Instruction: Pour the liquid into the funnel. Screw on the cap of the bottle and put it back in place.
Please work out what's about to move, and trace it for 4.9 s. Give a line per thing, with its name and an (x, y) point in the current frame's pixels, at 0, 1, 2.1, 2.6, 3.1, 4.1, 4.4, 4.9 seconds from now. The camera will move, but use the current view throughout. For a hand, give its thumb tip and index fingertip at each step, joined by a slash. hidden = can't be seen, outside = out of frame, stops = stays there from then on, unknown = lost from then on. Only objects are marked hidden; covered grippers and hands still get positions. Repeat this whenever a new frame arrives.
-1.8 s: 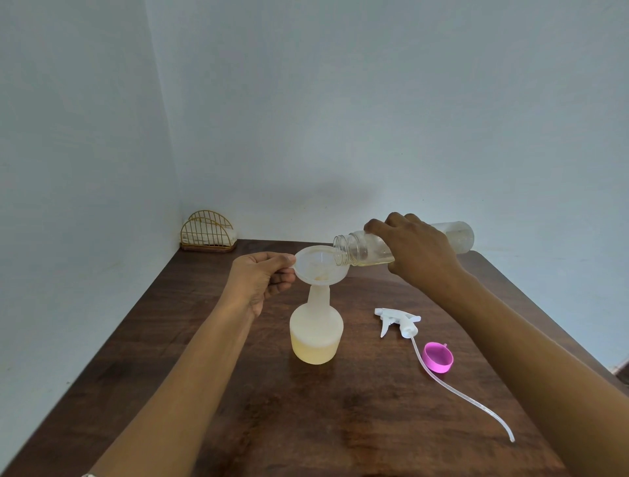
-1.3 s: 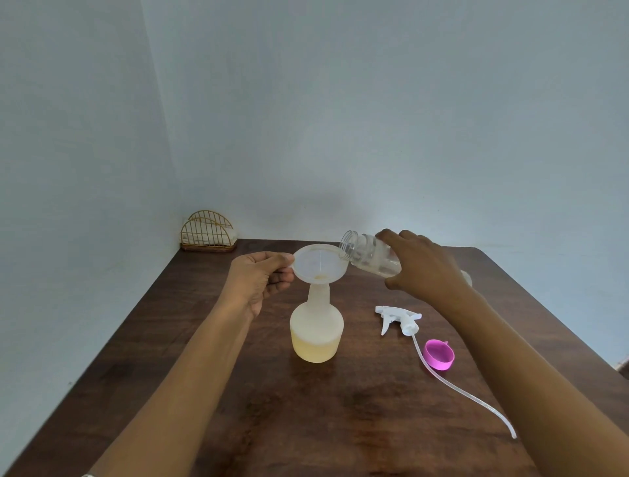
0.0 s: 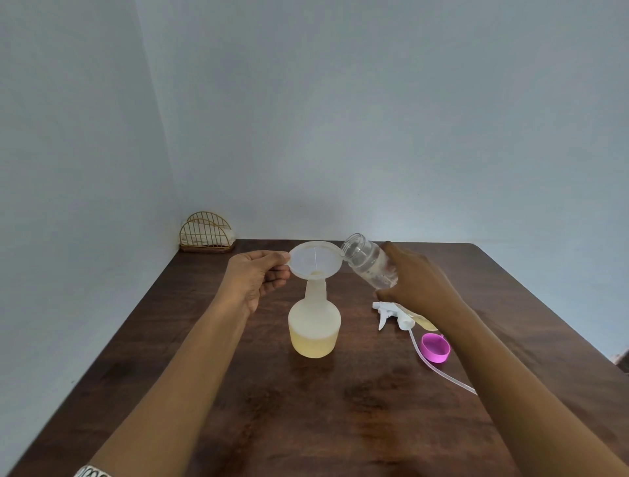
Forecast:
tall clear bottle: (388, 278) (348, 340) (330, 356) (329, 354) (329, 358) stops
purple bottle cap: (435, 347) (435, 347) (433, 350) (423, 323) (344, 288) (335, 312) (334, 296) (332, 319)
left hand: (289, 255)/(288, 257) (318, 347)/(301, 301) (356, 386)/(330, 328) (354, 384)/(326, 328) (356, 387)/(325, 326) (357, 387)/(325, 328) stops
right hand: (375, 292)/(375, 251) (320, 349)/(346, 292) (433, 350)/(430, 318) (414, 326)/(411, 305) (334, 303)/(355, 270) (305, 334)/(340, 299) (314, 287)/(318, 286) (331, 313)/(303, 302)

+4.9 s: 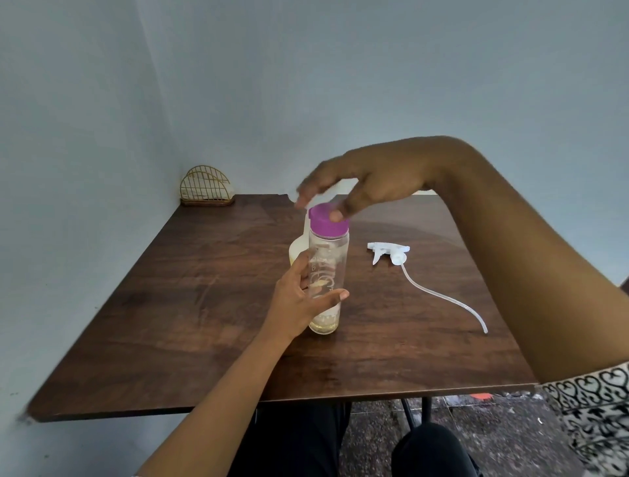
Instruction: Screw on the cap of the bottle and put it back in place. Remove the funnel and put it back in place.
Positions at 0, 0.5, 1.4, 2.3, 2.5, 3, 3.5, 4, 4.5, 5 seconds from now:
tall clear bottle: (326, 274) (328, 274) (326, 275) (310, 268) (266, 257) (240, 186) (246, 167) (232, 161) (240, 166) (240, 166)
purple bottle cap: (328, 219) (332, 220) (325, 215) (311, 216) (260, 204) (233, 147) (239, 132) (226, 128) (234, 129) (234, 129)
white plastic funnel: (298, 196) (298, 196) (298, 196) (298, 196) (298, 196) (298, 196) (298, 196) (298, 196) (298, 196) (319, 194)
translucent spray bottle body: (299, 249) (299, 249) (299, 249) (299, 249) (299, 249) (299, 249) (299, 249) (299, 249) (299, 249) (317, 257)
left hand: (351, 294)/(326, 252) (351, 294)/(328, 251) (346, 290)/(325, 255) (234, 279)/(224, 264) (206, 262)/(193, 249) (214, 227)/(200, 218) (214, 228)/(200, 216) (212, 228)/(200, 220) (295, 233)/(285, 210) (327, 244)/(309, 226)
right hand: (328, 215)/(302, 209) (325, 187)/(318, 186) (303, 219)/(323, 206) (289, 309)/(301, 279) (246, 292)/(267, 261) (225, 207)/(244, 196) (233, 188)/(250, 178) (218, 190)/(239, 172) (264, 156)/(246, 161) (288, 182)/(284, 184)

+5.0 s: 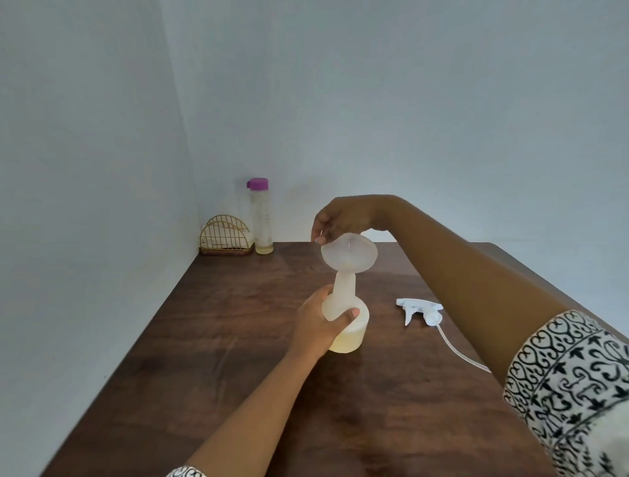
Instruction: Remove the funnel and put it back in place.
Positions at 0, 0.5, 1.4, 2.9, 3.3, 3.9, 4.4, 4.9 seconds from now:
white plastic funnel: (349, 253) (344, 251) (352, 241) (355, 216) (324, 258) (305, 286) (304, 286) (300, 278)
left hand: (358, 307)/(336, 285) (357, 307)/(337, 285) (355, 305)/(336, 282) (355, 311)/(333, 283) (271, 288)/(269, 279) (263, 293)/(262, 283) (264, 292)/(263, 282) (263, 283)/(256, 272)
right hand: (317, 242)/(312, 243) (359, 236)/(370, 240) (367, 229)/(378, 234) (378, 207)/(381, 212) (323, 243)/(330, 243) (329, 293)/(330, 284) (302, 284)/(303, 274) (301, 290)/(295, 267)

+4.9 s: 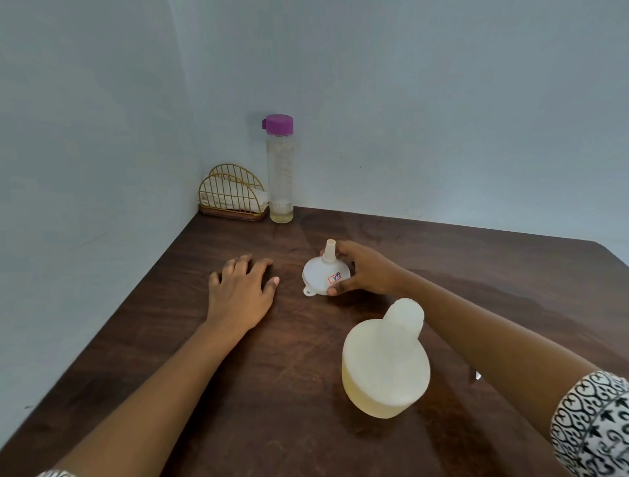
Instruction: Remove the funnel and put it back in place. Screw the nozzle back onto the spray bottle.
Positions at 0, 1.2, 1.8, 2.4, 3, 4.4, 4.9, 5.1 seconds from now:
white plastic funnel: (326, 272) (329, 221) stops
translucent spray bottle body: (386, 365) (386, 365) (386, 365) (386, 365) (386, 365) (396, 373) (391, 368) (391, 368)
white spray nozzle with tube: (478, 375) (478, 375) (527, 375) (591, 324) (616, 189) (419, 271) (412, 272) (411, 270)
left hand: (275, 272)/(268, 254) (272, 273)/(266, 255) outside outside/(604, 462) (451, 205)/(457, 201) (425, 377)/(400, 320) (418, 370)/(391, 315) (419, 369)/(392, 316)
right hand: (326, 291)/(322, 253) (405, 260)/(417, 234) (511, 369)/(540, 382) (525, 294)/(509, 300) (555, 176)/(546, 184) (421, 325)/(409, 282) (414, 326)/(395, 288) (410, 325)/(397, 289)

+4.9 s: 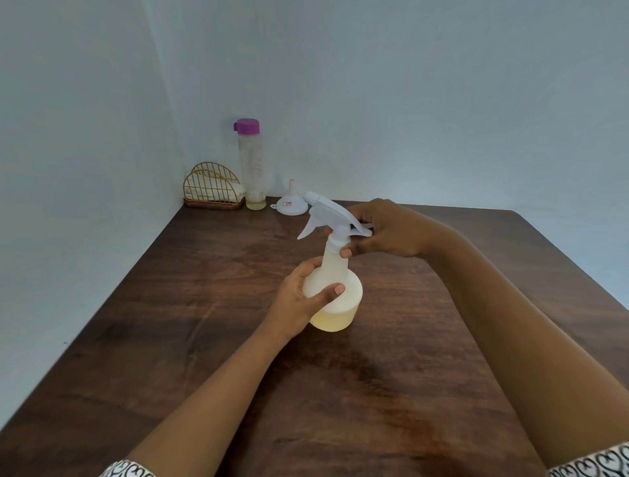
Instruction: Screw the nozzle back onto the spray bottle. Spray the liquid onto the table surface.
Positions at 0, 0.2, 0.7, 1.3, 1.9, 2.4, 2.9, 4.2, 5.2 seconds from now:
translucent spray bottle body: (333, 293) (334, 293) (334, 295) (334, 295) (336, 294) (335, 293) (337, 294) (335, 294) (478, 361)
white spray nozzle with tube: (333, 216) (333, 215) (332, 218) (335, 216) (338, 217) (338, 216) (340, 217) (349, 221) (442, 251)
left hand: (345, 284)/(334, 259) (346, 284)/(334, 260) (343, 285)/(334, 261) (344, 286)/(335, 261) (345, 284)/(336, 260) (345, 287)/(337, 262) (350, 285)/(337, 261) (349, 319)/(336, 260) (274, 314)/(257, 290)
right hand: (338, 252)/(328, 232) (335, 251)/(330, 233) (341, 252)/(322, 239) (338, 254)/(326, 238) (332, 255)/(329, 243) (338, 254)/(340, 229) (337, 252)/(336, 233) (331, 243)/(339, 232) (426, 283)/(408, 268)

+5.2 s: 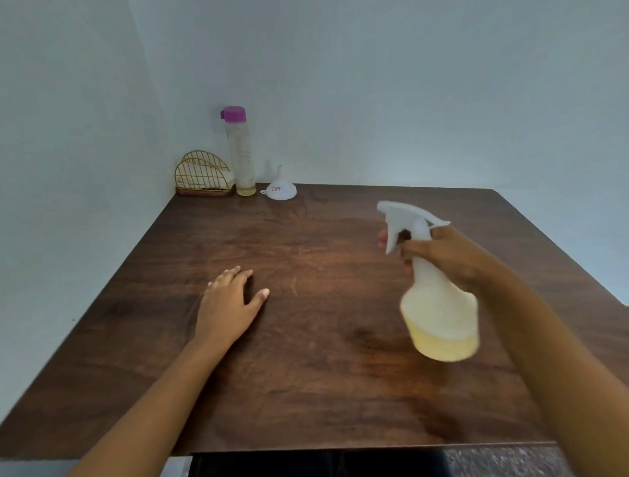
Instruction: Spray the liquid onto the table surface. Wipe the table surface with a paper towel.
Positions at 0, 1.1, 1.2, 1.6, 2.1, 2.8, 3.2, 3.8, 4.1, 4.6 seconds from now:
translucent spray bottle body: (439, 311) (527, 379) (527, 382) (502, 340) (359, 211) (326, 183) (322, 173) (315, 169) stops
white spray nozzle with tube: (409, 219) (433, 282) (434, 284) (433, 246) (356, 147) (321, 134) (317, 127) (310, 120) stops
left hand: (265, 287)/(248, 267) (231, 285)/(242, 271) (232, 285)/(243, 271) (235, 284)/(244, 269) (347, 223)/(332, 193) (340, 191)/(317, 169) (335, 182)/(308, 158) (203, 165)/(205, 137) (203, 174)/(207, 151) (197, 179)/(206, 155)
right hand: (397, 249)/(382, 236) (410, 289)/(410, 289) (409, 292)/(404, 286) (412, 265)/(406, 253) (348, 174)/(336, 157) (315, 171)/(324, 161) (314, 163)/(323, 155) (239, 162)/(231, 159) (226, 173)/(218, 166) (221, 185)/(215, 183)

